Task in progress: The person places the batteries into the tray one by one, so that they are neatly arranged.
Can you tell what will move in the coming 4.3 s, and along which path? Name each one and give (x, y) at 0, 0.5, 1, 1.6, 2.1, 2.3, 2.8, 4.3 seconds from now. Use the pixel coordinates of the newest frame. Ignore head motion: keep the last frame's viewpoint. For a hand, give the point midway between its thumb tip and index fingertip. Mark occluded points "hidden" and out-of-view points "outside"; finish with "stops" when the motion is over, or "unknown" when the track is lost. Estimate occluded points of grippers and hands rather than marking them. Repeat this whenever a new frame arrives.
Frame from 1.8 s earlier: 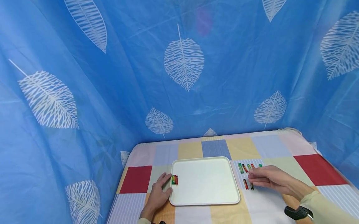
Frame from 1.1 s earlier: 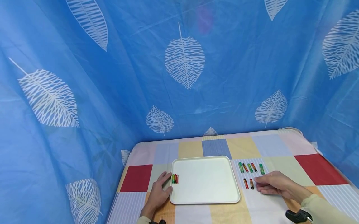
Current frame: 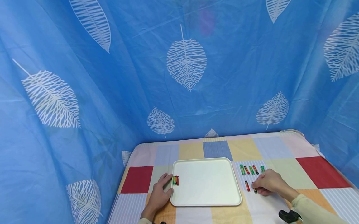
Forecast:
red and black battery: (254, 188) (257, 188) (255, 180) (241, 177) (222, 177) (215, 177) (199, 179) (181, 181)
right hand: (256, 188) (257, 187) (257, 178) (243, 176) (223, 177) (216, 176) (201, 179) (183, 181)

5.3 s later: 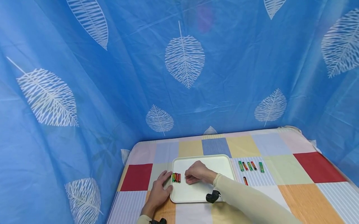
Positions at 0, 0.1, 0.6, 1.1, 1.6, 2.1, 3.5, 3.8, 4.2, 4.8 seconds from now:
right hand: (186, 178) (188, 178) (206, 178) (229, 178) (252, 176) (254, 179) (248, 184) (248, 183) (247, 179) (244, 173)

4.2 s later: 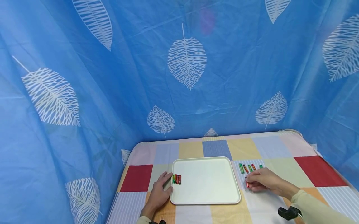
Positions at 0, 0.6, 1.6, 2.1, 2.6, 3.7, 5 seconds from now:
red and black battery: (247, 182) (243, 177) (221, 177) (210, 177) (198, 177) (184, 181) (182, 180)
right hand: (248, 181) (244, 176) (221, 176) (210, 177) (199, 177) (185, 181) (185, 179)

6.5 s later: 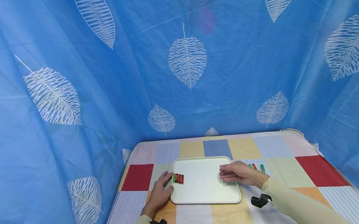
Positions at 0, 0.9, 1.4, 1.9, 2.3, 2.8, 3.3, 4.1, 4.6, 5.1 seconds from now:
green battery: (263, 169) (263, 169) (263, 169) (263, 169) (263, 169) (263, 170) (264, 170) (257, 164) (238, 166) (217, 171)
right hand: (221, 171) (261, 166) (273, 164) (269, 166) (266, 167) (266, 168) (266, 168) (260, 161) (239, 165) (218, 169)

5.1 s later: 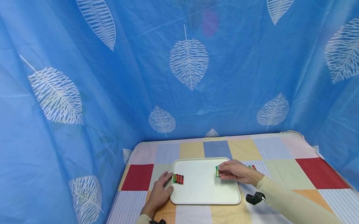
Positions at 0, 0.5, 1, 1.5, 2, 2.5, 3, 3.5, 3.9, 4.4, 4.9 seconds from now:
green battery: (218, 172) (203, 176) (192, 179) (186, 180) stops
right hand: (218, 170) (204, 175) (193, 177) (187, 179) (187, 179) (186, 179) (188, 178) (196, 177) (211, 173) (229, 168) (248, 164)

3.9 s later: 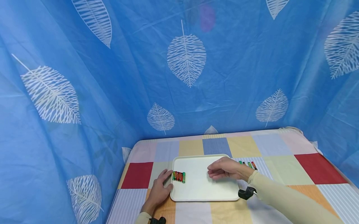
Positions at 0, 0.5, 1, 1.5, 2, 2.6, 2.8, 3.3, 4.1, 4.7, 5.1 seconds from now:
red and black battery: (254, 165) (254, 165) (254, 165) (254, 165) (254, 165) (255, 166) (255, 167) (258, 168) (259, 168) (251, 163) (243, 167)
right hand: (210, 170) (228, 165) (247, 161) (261, 159) (258, 162) (256, 165) (256, 165) (259, 168) (260, 166) (251, 162) (243, 165)

